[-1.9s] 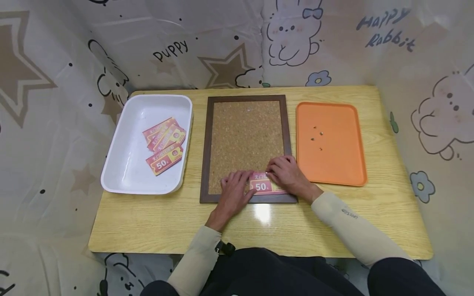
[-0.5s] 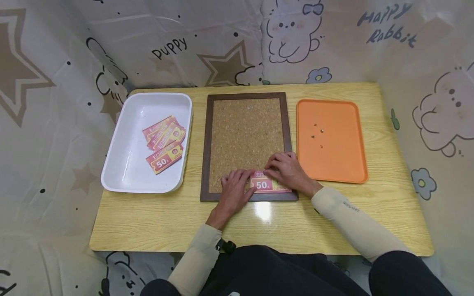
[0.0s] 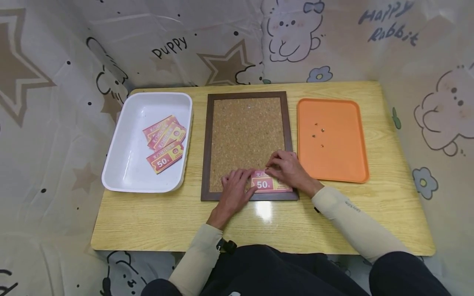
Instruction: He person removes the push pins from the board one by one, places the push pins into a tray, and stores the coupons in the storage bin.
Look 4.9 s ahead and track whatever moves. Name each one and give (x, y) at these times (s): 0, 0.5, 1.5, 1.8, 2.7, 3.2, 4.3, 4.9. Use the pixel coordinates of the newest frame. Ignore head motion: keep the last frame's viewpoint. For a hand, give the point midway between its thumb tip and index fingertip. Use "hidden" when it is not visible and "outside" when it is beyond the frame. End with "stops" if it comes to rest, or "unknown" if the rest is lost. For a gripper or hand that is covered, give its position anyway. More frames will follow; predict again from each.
pink and yellow coupon: (271, 181) (271, 181) (270, 181) (268, 178) (261, 171) (253, 165) (237, 152) (227, 147)
small metal push pin: (266, 170) (267, 170) (268, 161) (271, 156) (280, 144) (290, 136) (305, 130) (313, 131)
left hand: (255, 178) (255, 177) (253, 176) (251, 175) (243, 169) (236, 164) (218, 155) (210, 155)
right hand: (266, 170) (266, 169) (269, 161) (271, 156) (280, 143) (290, 136) (304, 131) (312, 131)

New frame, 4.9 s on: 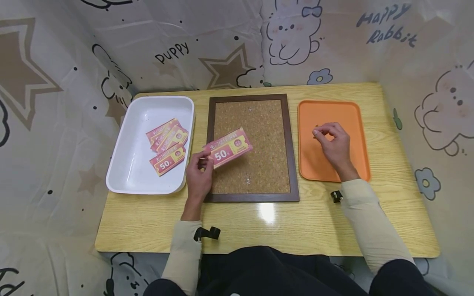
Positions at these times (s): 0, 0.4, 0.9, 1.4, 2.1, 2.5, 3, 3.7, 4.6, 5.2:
pink and yellow coupon: (228, 148) (216, 146) (194, 143) (172, 141) (160, 143) (159, 146) (161, 147) (160, 151) (161, 154) (162, 155)
small metal push pin: (313, 132) (319, 133) (322, 135) (324, 137) (328, 139) (329, 141) (331, 144) (331, 146) (329, 152) (328, 152)
left hand: (211, 156) (200, 154) (179, 153) (160, 152) (149, 155) (149, 157) (150, 159) stops
right hand: (312, 132) (317, 133) (320, 135) (322, 137) (325, 139) (327, 141) (329, 143) (329, 144) (328, 150) (327, 151)

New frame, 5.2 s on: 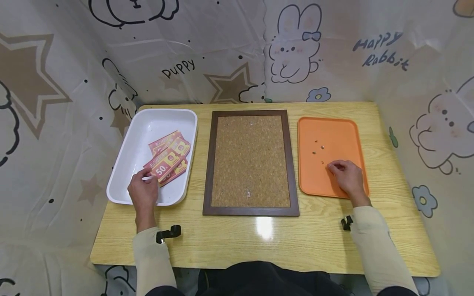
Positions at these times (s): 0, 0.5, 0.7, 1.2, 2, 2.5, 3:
left hand: (153, 171) (153, 171) (152, 172) (152, 171) (153, 161) (154, 146) (162, 131)
right hand: (327, 164) (327, 165) (326, 165) (328, 164) (330, 153) (327, 145) (319, 136)

